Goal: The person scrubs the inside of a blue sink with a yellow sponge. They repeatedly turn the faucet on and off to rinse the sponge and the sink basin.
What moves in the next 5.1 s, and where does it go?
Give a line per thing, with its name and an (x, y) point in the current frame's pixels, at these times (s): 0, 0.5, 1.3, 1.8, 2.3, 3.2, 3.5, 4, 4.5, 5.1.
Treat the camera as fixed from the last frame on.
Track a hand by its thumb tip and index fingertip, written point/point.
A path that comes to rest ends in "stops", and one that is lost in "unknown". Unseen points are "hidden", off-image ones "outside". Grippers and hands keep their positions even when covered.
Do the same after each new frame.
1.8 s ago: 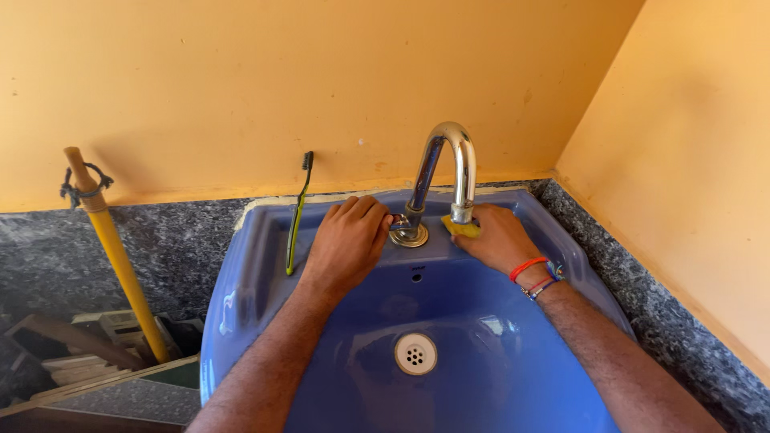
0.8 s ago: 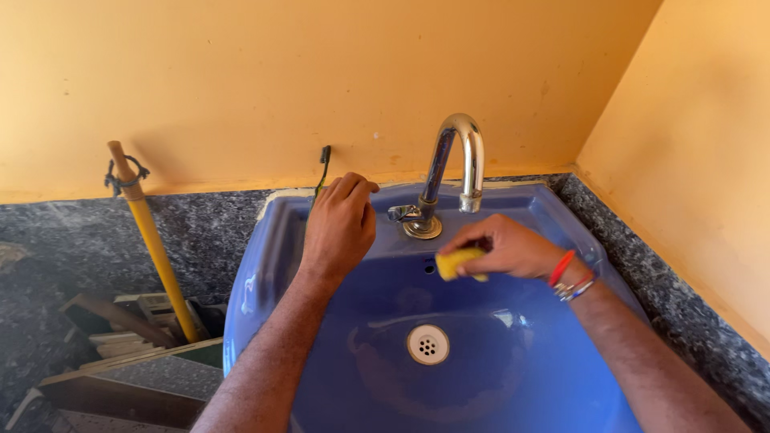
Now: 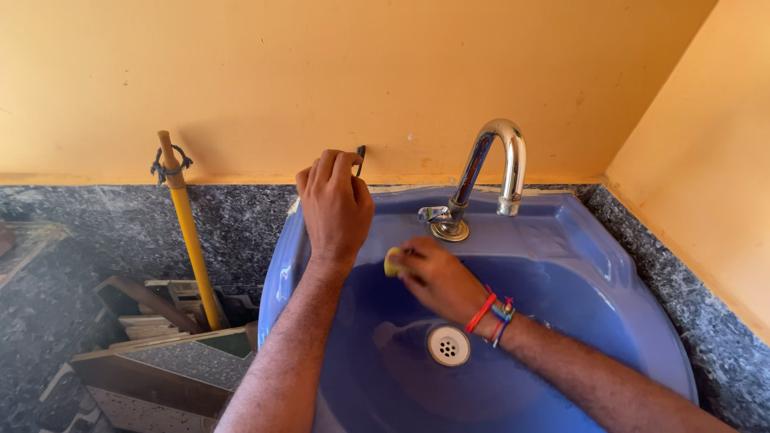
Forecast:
yellow sponge: (395, 262) (418, 260) (440, 236) (502, 252) (520, 235) (537, 221) (541, 220) (533, 226) (508, 231) (467, 327)
left hand: (347, 176)/(356, 163) (347, 177)/(356, 164) (409, 208)/(415, 196) (436, 217)/(428, 204) (445, 217)/(432, 212) (449, 209)/(445, 201) (445, 215)/(444, 211) (426, 203)/(427, 192) (415, 202)/(418, 192) (402, 200)/(409, 185)
right hand: (402, 277)/(394, 263) (427, 274)/(412, 258) (449, 249)/(443, 232) (500, 257)/(494, 252) (519, 238)/(515, 226) (535, 226)/(535, 211) (539, 225)/(539, 210) (534, 228)/(532, 216) (513, 241)/(504, 223) (475, 332)/(473, 324)

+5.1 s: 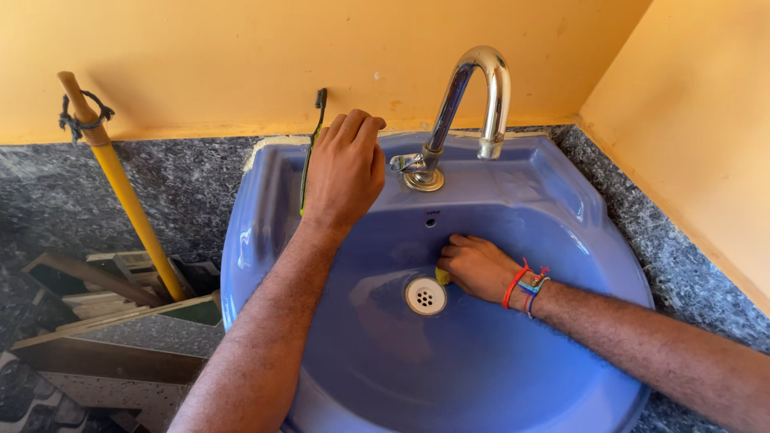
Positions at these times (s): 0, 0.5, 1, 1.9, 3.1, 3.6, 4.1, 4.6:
yellow sponge: (443, 275) (464, 352) (400, 278) (459, 318) (473, 272) (486, 298) (500, 327) (526, 180)
left hand: (372, 145)/(379, 127) (368, 148)/(376, 130) (370, 154)/(376, 134) (367, 151)/(374, 134) (408, 166)/(407, 155) (402, 167)/(404, 152) stops
right hand: (451, 279)/(448, 272) (458, 354)/(456, 338) (411, 286)/(404, 278) (459, 319)/(455, 312) (484, 277)/(478, 263) (483, 281)/(478, 274) (507, 332)/(488, 310) (543, 189)/(530, 175)

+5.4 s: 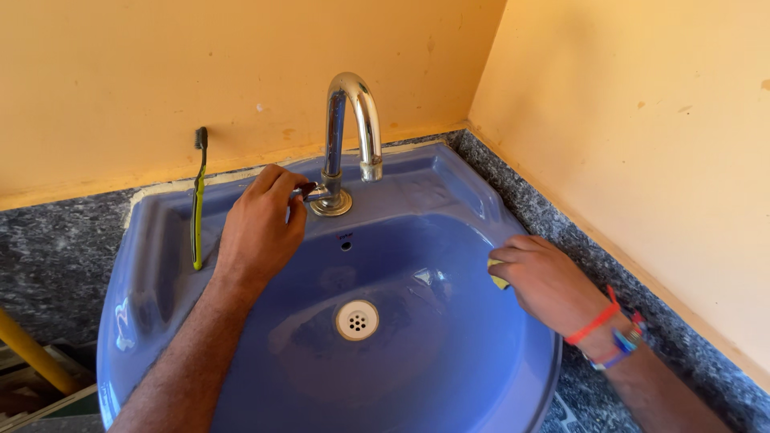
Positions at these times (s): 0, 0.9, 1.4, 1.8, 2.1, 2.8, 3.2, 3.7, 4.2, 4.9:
yellow sponge: (497, 273) (470, 351) (448, 312) (437, 332) (426, 310) (407, 332) (398, 315) (345, 397) (330, 414) (307, 331)
left hand: (296, 198)/(302, 187) (297, 199)/(304, 187) (293, 200)/(301, 189) (291, 202)/(299, 191) (292, 204)/(299, 190) (288, 206)/(295, 192) (289, 206)/(294, 193) (284, 204)/(290, 192) (274, 197)/(279, 179) (259, 190)/(265, 171)
right hand: (514, 279)/(495, 277) (482, 341)/(460, 345) (462, 306)/(454, 304) (446, 323)/(430, 324) (441, 311)/(433, 304) (413, 340)/(407, 325) (415, 325)/(405, 314) (348, 398)/(339, 381) (342, 412)/(324, 405) (318, 336)/(302, 322)

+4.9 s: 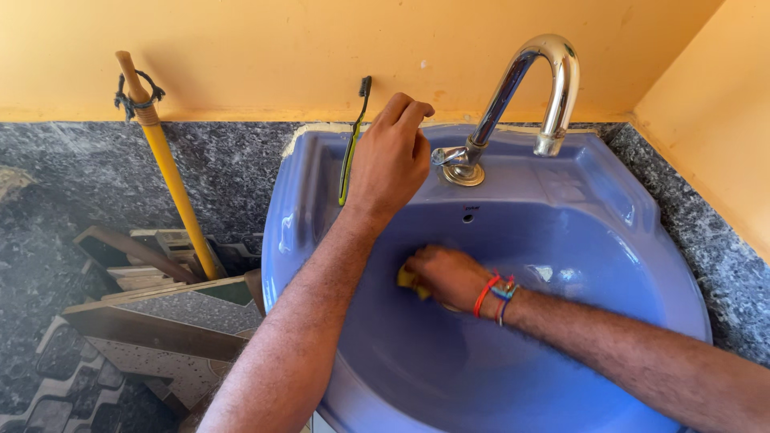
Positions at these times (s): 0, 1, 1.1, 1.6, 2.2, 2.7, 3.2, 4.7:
yellow sponge: (411, 281) (395, 281) (400, 280) (404, 281) (412, 336) (431, 364) (472, 374) hidden
left hand: (415, 133)/(426, 114) (413, 134)/(422, 117) (413, 134)/(422, 116) (415, 137)/(424, 121) (417, 139)/(426, 125) (418, 141)/(428, 127) (416, 138)/(427, 124) (426, 136)/(436, 127)
right hand: (421, 289)/(409, 272) (404, 286)/(400, 276) (403, 281)/(405, 269) (407, 282)/(413, 270) (422, 337)/(410, 327) (432, 361)/(419, 348) (471, 370)/(462, 354) (534, 268)/(536, 264)

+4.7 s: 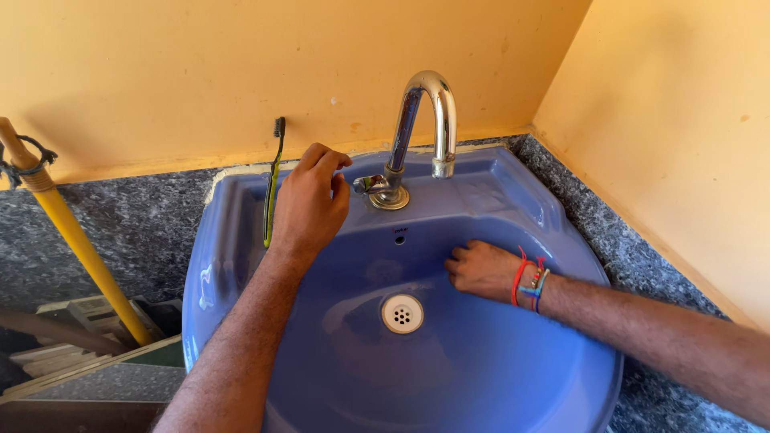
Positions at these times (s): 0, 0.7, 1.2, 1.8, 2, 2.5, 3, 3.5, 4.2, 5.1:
yellow sponge: hidden hidden (534, 373) (347, 422) (307, 389) (291, 300) (411, 260) (495, 331) hidden (440, 300)
left hand: (338, 175)/(345, 165) (337, 178)/(345, 168) (336, 175)/(346, 166) (283, 149)/(292, 129) (261, 139)/(268, 122) (258, 143)/(268, 127) (269, 153)/(274, 136) (273, 155)/(280, 137) (329, 174)/(335, 160) (349, 189)/(357, 175)
right hand: (467, 281)/(468, 277) (483, 276)/(485, 275) (536, 367)/(524, 364) (335, 422)/(335, 409) (297, 387)/(302, 376) (297, 299)/(290, 283) (431, 268)/(418, 259) (506, 325)/(501, 317) (449, 290)/(450, 287) (458, 308)/(445, 299)

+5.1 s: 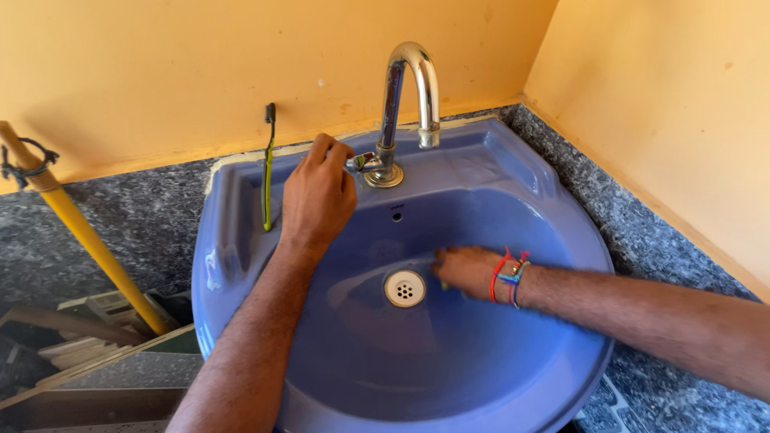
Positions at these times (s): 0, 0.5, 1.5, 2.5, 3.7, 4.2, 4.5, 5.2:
yellow sponge: (442, 277) (378, 388) (519, 359) (513, 320) (456, 163) (428, 169) (408, 161) hidden
left hand: (342, 172)/(348, 158) (343, 168)/(350, 156) (344, 168)/(351, 158) (347, 166)/(354, 156) (312, 152)/(318, 136) stops
right hand: (459, 283)/(446, 276) (366, 385)/(369, 376) (519, 375)/(509, 367) (524, 323)/(508, 312) (458, 164)/(453, 155) (437, 173)/(433, 169) (410, 163)/(407, 159) (401, 163)/(400, 162)

